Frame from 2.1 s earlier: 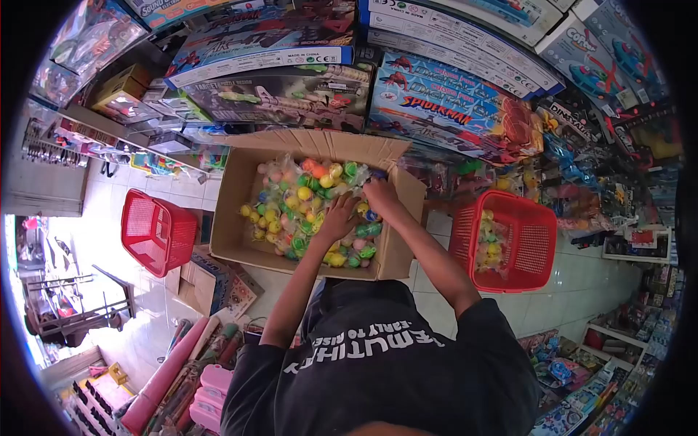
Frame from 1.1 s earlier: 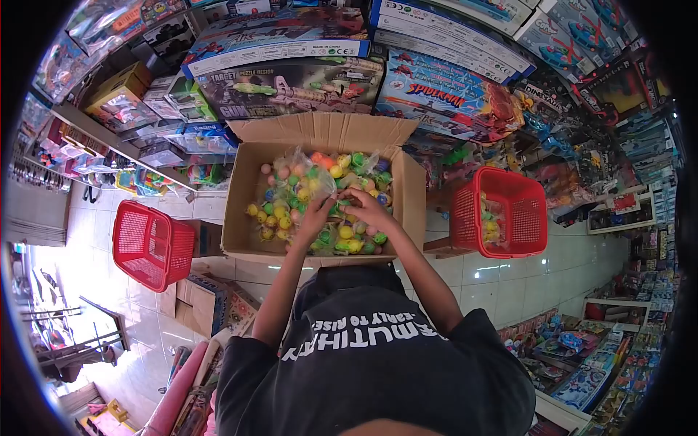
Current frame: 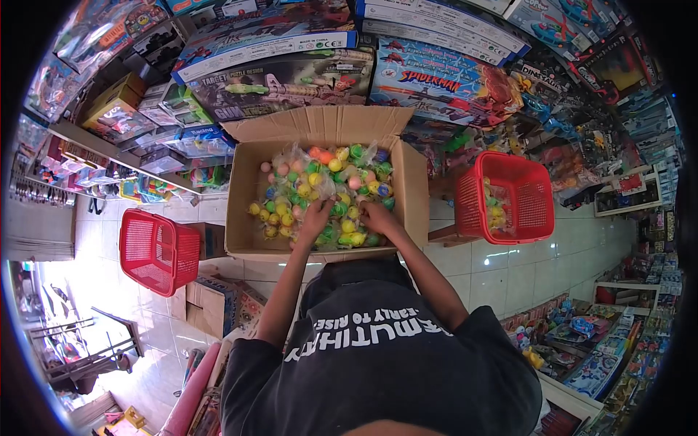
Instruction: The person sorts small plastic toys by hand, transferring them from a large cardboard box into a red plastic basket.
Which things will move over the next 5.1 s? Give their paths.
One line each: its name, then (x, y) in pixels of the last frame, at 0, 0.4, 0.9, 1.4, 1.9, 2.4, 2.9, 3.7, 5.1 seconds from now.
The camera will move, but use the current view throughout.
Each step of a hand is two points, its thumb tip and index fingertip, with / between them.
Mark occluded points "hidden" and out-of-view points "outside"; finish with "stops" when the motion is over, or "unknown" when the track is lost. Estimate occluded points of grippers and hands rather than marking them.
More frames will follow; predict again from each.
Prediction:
green toy in clear bag: (334, 205) (334, 205) (348, 207) (397, 218) (472, 250) (507, 268) (515, 219) (496, 185) (490, 192)
yellow ball toy in clear bag: (353, 213) (358, 208) (371, 202) (424, 230) (496, 269) (533, 264) (543, 211) (496, 191) hidden
left hand: (332, 198)/(337, 200) (329, 196)/(335, 198) (358, 202)/(362, 196) (410, 218)/(415, 217) (488, 251)/(488, 252) (522, 249)/(521, 258) (526, 208)/(525, 209) (505, 176)/(505, 177) (505, 183)/(504, 177)
right hand: (361, 218)/(363, 212) (365, 214)/(368, 208) (381, 207)/(385, 206) (433, 237)/(439, 217) (504, 271)/(508, 260) (538, 274)/(542, 270) (548, 221)/(551, 220) (501, 195)/(502, 188) (499, 198)/(497, 187)

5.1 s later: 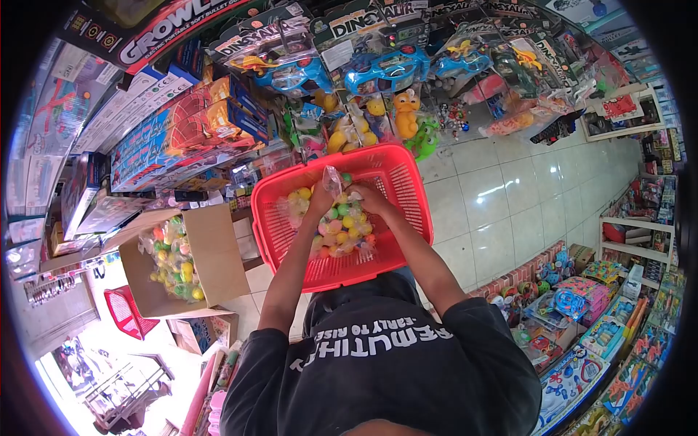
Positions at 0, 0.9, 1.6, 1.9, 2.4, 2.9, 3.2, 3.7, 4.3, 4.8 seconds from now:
green toy in clear bag: (339, 196) (349, 187) (350, 184) (349, 184) (349, 184) (349, 184) (349, 184) (349, 184) (349, 184) hidden
left hand: (345, 186)/(339, 180) (339, 190)/(344, 179) (327, 198)/(329, 184) (315, 199)/(316, 187) (314, 294)/(327, 290) (337, 296)/(336, 289) (332, 309)/(330, 305) (313, 310)/(314, 307) (257, 328)/(260, 326) (200, 336)/(200, 331)
right hand: (356, 200)/(348, 188) (354, 199)/(354, 173) (358, 192)/(355, 175) (366, 193)/(366, 179) (374, 243)/(367, 243) (373, 306)/(372, 310) (377, 285)/(379, 285) (373, 295)/(376, 294) (291, 313)/(295, 311) (215, 335)/(225, 334)

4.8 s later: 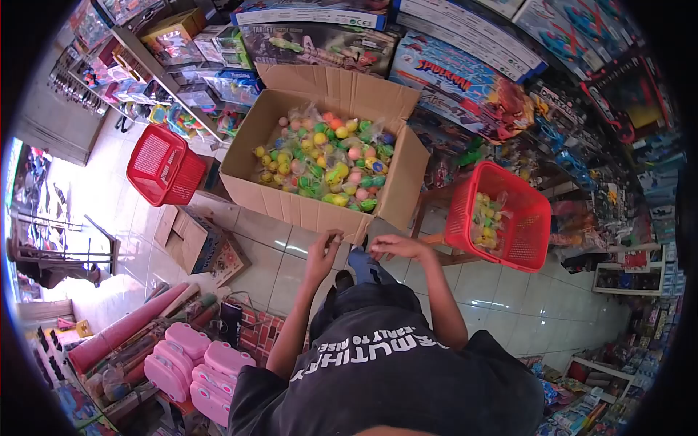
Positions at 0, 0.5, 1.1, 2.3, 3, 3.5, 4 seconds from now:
teal-green toy in clear bag: hidden hidden hidden (346, 169) (327, 159) (297, 158) (308, 162)
left hand: (338, 239)/(340, 234) (342, 175)/(344, 165) (342, 176)/(343, 166) (329, 168)/(337, 159) (308, 155)/(316, 154) (302, 162)/(301, 158) (310, 167)/(310, 162)
right hand: (374, 246)/(373, 253) (364, 186)/(358, 174) (365, 185)/(367, 173) (351, 160)/(351, 154) (343, 168)/(349, 164) (332, 189)/(333, 180) (353, 169)/(361, 172)

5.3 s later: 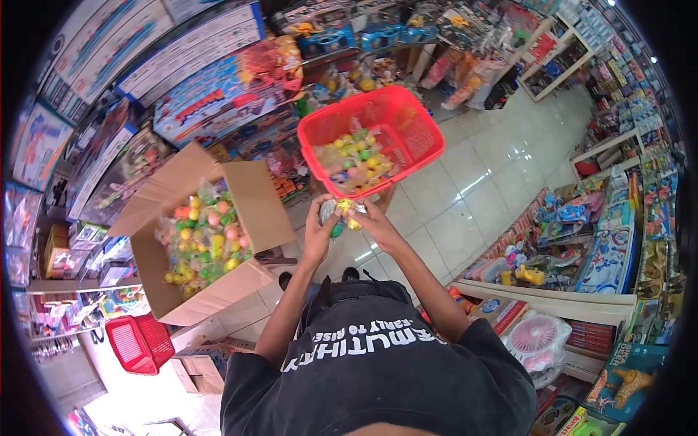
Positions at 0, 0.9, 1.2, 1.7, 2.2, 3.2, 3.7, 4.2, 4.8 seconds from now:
teal-green toy in clear bag: (333, 222) (383, 149) (367, 133) (360, 133) (374, 128) (392, 140) (394, 157) stops
yellow patterned toy in clear bag: (349, 211) (408, 145) (405, 144) (402, 169) (400, 170) (405, 164) stops
left hand: (339, 212)/(334, 199) (380, 143)/(381, 135) (354, 125)/(365, 125) (348, 126)/(352, 124) (363, 119)/(366, 120) (390, 137)/(390, 134) (393, 159)/(394, 153) stops
right hand: (350, 212)/(349, 206) (416, 152)/(414, 149) (414, 144)/(410, 139) (410, 166)/(405, 164) (408, 167)/(405, 164) (398, 146)/(393, 137) (400, 154)/(396, 152) (402, 156)/(398, 154) (412, 165)/(410, 161)

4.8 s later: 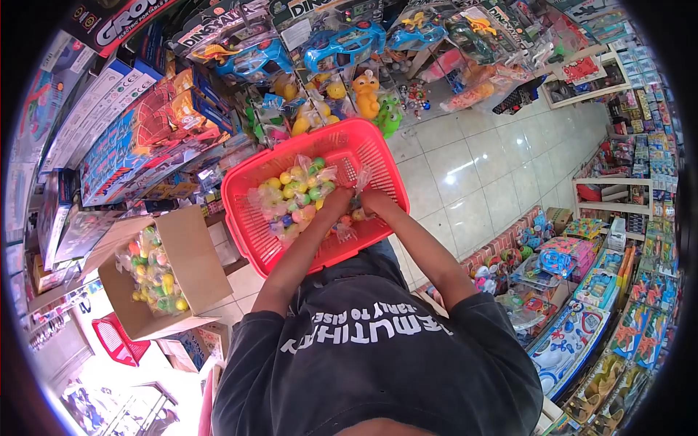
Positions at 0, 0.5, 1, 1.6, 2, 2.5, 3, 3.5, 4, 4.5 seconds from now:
left hand: (349, 206)/(351, 196) (349, 207)/(356, 198) (344, 207)/(353, 198) (347, 210)/(349, 193) (344, 210)/(350, 195) (327, 217)/(330, 207) (343, 291)/(349, 284) (320, 300)/(319, 296) (294, 319)/(295, 315) (253, 341)/(254, 337)
right hand: (371, 214)/(370, 206) (367, 215)/(368, 214) (362, 196)/(357, 193) (365, 195)/(361, 194) (363, 198)/(362, 197) (370, 208)/(371, 202) (385, 271)/(385, 274) (368, 283)/(368, 283) (334, 292)/(336, 290) (276, 314)/(279, 310)

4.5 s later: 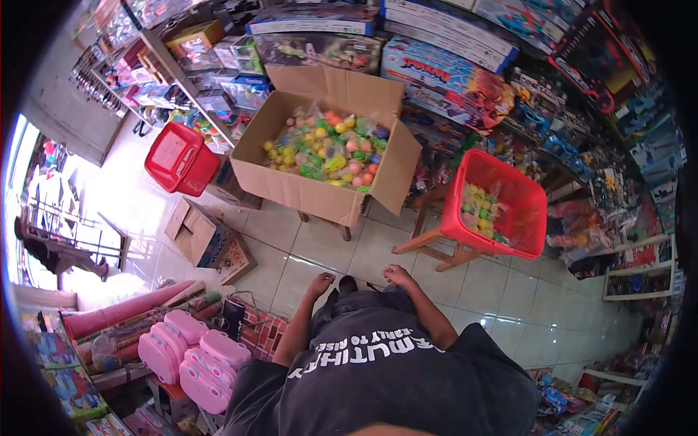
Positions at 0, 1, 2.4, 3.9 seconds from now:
yellow-green toy in clear bag: (337, 163) (337, 163) (323, 153) (338, 167)
yellow two-ball toy in clear bag: hidden hidden (338, 160) (354, 154)
left hand: (333, 278)/(333, 277) (317, 161)/(314, 148) (331, 151)/(328, 143) (338, 150)/(341, 145)
right hand: (382, 273)/(384, 273) (338, 167)/(336, 155) (336, 148)/(333, 156) (361, 156)/(365, 155)

